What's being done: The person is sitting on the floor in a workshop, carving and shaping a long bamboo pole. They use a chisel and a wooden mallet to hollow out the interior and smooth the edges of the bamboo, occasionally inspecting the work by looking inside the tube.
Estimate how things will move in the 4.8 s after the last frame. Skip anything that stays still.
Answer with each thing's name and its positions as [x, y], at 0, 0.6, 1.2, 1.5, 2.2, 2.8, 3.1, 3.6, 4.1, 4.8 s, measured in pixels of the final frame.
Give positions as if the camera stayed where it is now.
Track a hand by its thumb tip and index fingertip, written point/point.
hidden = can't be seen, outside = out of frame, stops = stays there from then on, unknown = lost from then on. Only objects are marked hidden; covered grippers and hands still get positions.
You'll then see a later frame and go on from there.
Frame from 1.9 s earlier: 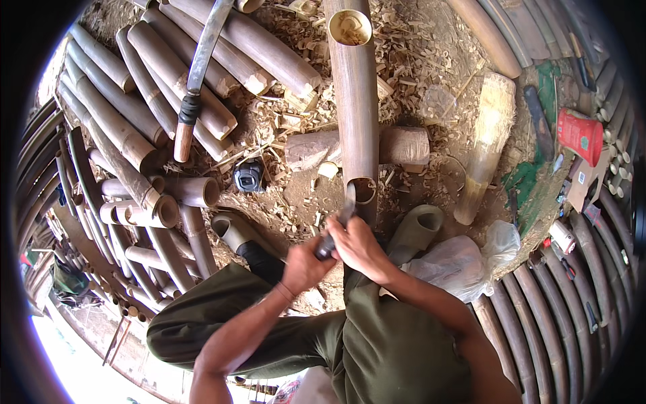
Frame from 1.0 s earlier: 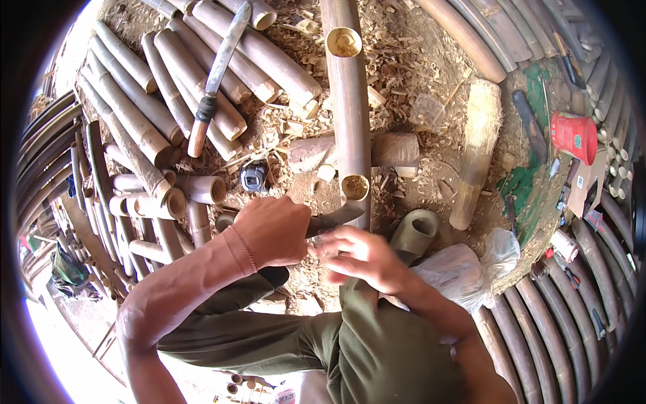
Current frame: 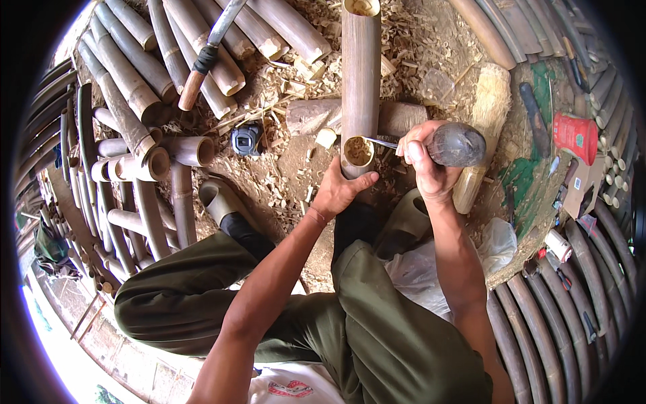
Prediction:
curved carving knife with dark handle: [424, 147] [445, 152] [386, 221] [369, 234] [417, 202] [444, 149] [440, 150] [422, 137] [388, 109] [367, 232]
left hand: [379, 175]/[358, 157] [378, 175]/[363, 155] [366, 181]/[366, 156] [368, 178]/[367, 157] [381, 171]/[363, 156] [381, 176]/[364, 152] [379, 165]/[363, 153] [374, 152]/[366, 157] [366, 161]/[362, 162] [361, 177]/[362, 160]
right hand: [409, 143]/[414, 143] [449, 128]/[444, 141] [358, 233]/[370, 223] [352, 256]/[354, 237] [399, 205]/[400, 199] [442, 132]/[443, 129] [442, 133]/[443, 135] [410, 123]/[413, 123] [365, 106]/[367, 102] [361, 245]/[359, 237]

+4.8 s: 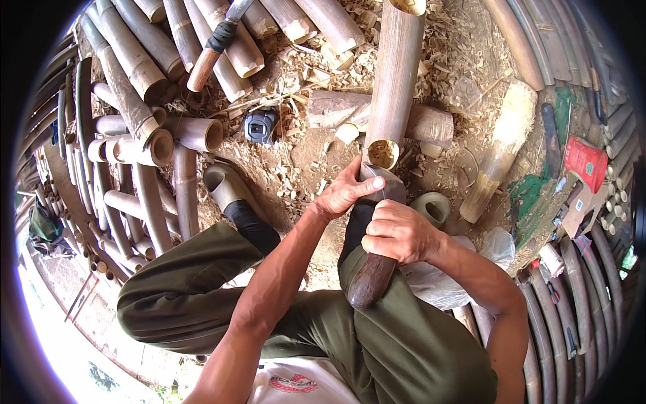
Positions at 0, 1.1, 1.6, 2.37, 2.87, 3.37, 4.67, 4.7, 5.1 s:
curved carving knife with dark handle: [384, 237] [458, 135] [482, 198] [414, 189] [376, 188] [422, 194] [429, 120] [425, 115] [427, 173]
left hand: [382, 180]/[381, 159] [358, 165]/[346, 154] [460, 268]/[444, 245] [395, 186]/[406, 204] [369, 194]/[367, 191] [402, 182]/[421, 189] [378, 145]/[398, 166] [376, 144]/[396, 165] [407, 262]/[405, 221]
right hand: [376, 250]/[375, 243] [437, 126]/[437, 123] [496, 215]/[509, 181] [411, 219]/[413, 205] [352, 219]/[367, 196] [426, 221]/[428, 201] [407, 160]/[416, 161] [404, 154]/[415, 158] [414, 180]/[402, 198]

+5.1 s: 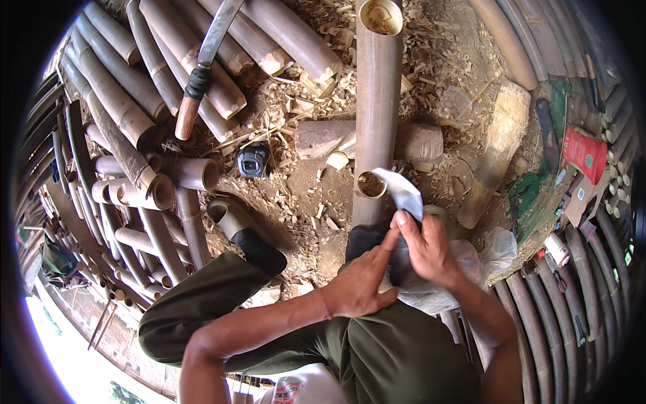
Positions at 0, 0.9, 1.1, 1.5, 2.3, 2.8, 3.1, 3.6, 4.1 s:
curved carving knife with dark handle: [408, 220] [363, 237] [383, 234] [481, 98] [467, 103] stops
machete with wrapped wooden handle: [207, 57] [207, 57] [207, 57] [222, 40] [217, 51] stops
short bamboo tube with tapered end: [288, 33] [288, 33] [288, 33] [288, 33] outside hidden outside outside outside
left hand: [399, 288]/[396, 249] [356, 271]/[355, 255] [383, 276]/[375, 240] [207, 122]/[170, 111] [328, 67]/[344, 48] unknown
right hand: [400, 216]/[392, 229] [364, 222]/[360, 233] [375, 225]/[375, 231] [462, 83]/[482, 88] [419, 257]/[431, 246] [407, 262]/[433, 243] [280, 306]/[310, 233] [443, 177]/[474, 155] [470, 179]/[490, 167]

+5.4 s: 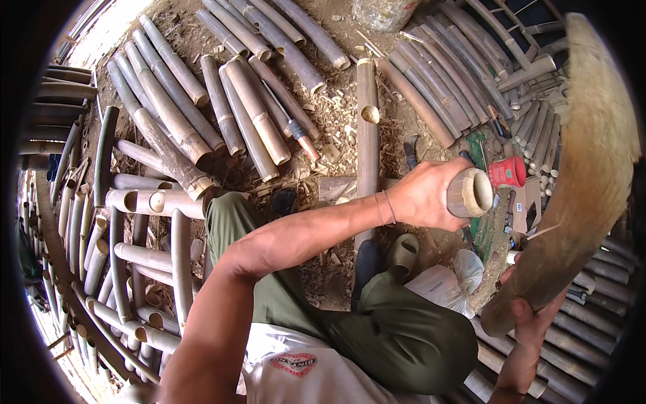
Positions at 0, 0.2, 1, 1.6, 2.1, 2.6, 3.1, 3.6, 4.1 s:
curved carving knife with dark handle: [411, 154] [411, 154] [411, 154] [411, 154] [411, 154] [411, 154] [407, 165] [406, 243] [389, 240]
short bamboo tube with tapered end: [449, 194] [444, 195] [443, 191] [448, 198] [438, 190] [406, 190] [466, 196] [475, 188] [469, 188]
club-shaped wooden mallet: [575, 192] [493, 182] [491, 176] [572, 210] [488, 180] [473, 197] [444, 211] stops
left hand: [463, 225]/[473, 175] [461, 223]/[470, 176] [455, 221]/[467, 174] [457, 225]/[467, 184] [446, 213]/[460, 162] [395, 225]/[399, 173] [480, 192]/[470, 134] [474, 198]/[458, 163] [468, 200]/[458, 166]
right hand: [501, 304]/[540, 240] [482, 294]/[526, 220] [481, 285]/[516, 220] [481, 300]/[508, 250] [469, 289]/[492, 233] [452, 230]/[479, 215] [394, 171]/[407, 159] [402, 257]/[404, 243] [387, 244]/[387, 229]

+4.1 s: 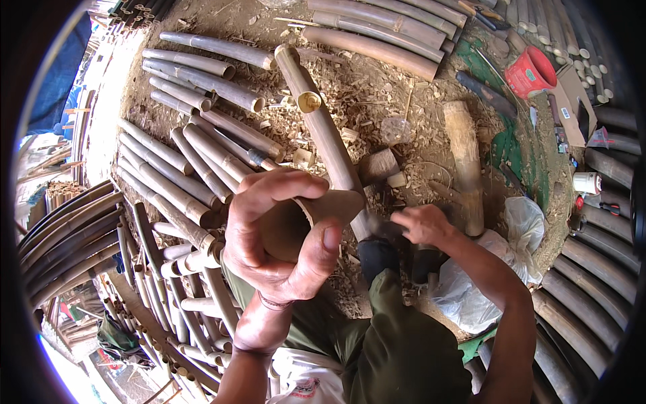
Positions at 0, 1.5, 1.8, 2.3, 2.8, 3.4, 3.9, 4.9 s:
curved carving knife with dark handle: [396, 228] [429, 145] [429, 145] [394, 136] [438, 169] [406, 203] [369, 241] [370, 262]
short bamboo tube with tapered end: [308, 219] [346, 227] [286, 231] [250, 162] [266, 123] stops
left hand: [335, 228]/[294, 179] [348, 245]/[331, 199] [282, 241]/[286, 191] [242, 136]/[218, 150] [355, 249]/[367, 234] [376, 208]/[389, 208] [374, 249]/[369, 232] [359, 283]/[355, 273]
right hand: [404, 228]/[398, 211] [274, 294]/[246, 229] [255, 225]/[252, 129] [388, 147]/[401, 132] [422, 164]/[423, 154] [398, 210]/[401, 204] [366, 256]/[370, 241] [356, 237]/[360, 253]

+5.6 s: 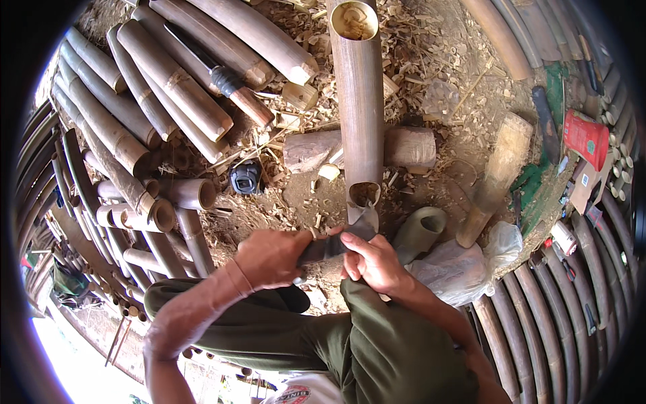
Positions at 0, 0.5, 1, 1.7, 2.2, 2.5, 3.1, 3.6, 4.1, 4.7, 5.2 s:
curved carving knife with dark handle: [331, 244] [335, 242] [384, 245] [344, 245] [413, 229] [420, 219] [409, 232] [386, 251] [406, 232] [363, 235] [406, 249]
left hand: [299, 264]/[299, 250] [305, 269]/[305, 251] [375, 281]/[368, 261] [329, 274]/[328, 257] [406, 231]/[425, 236] [397, 211]/[414, 220] [391, 211]/[414, 204] [385, 232]/[393, 226] [387, 216]/[408, 218] [363, 230]/[360, 227] [384, 305]/[369, 248]
right hand: [347, 234]/[330, 236] [349, 232]/[334, 235] [371, 245]/[374, 246] [346, 237]/[342, 245] [425, 239]/[417, 213] [420, 230]/[422, 217] [412, 242]/[414, 222] [392, 265]/[393, 242] [413, 242]/[412, 231] [354, 255]/[362, 226] [404, 250]/[393, 247]

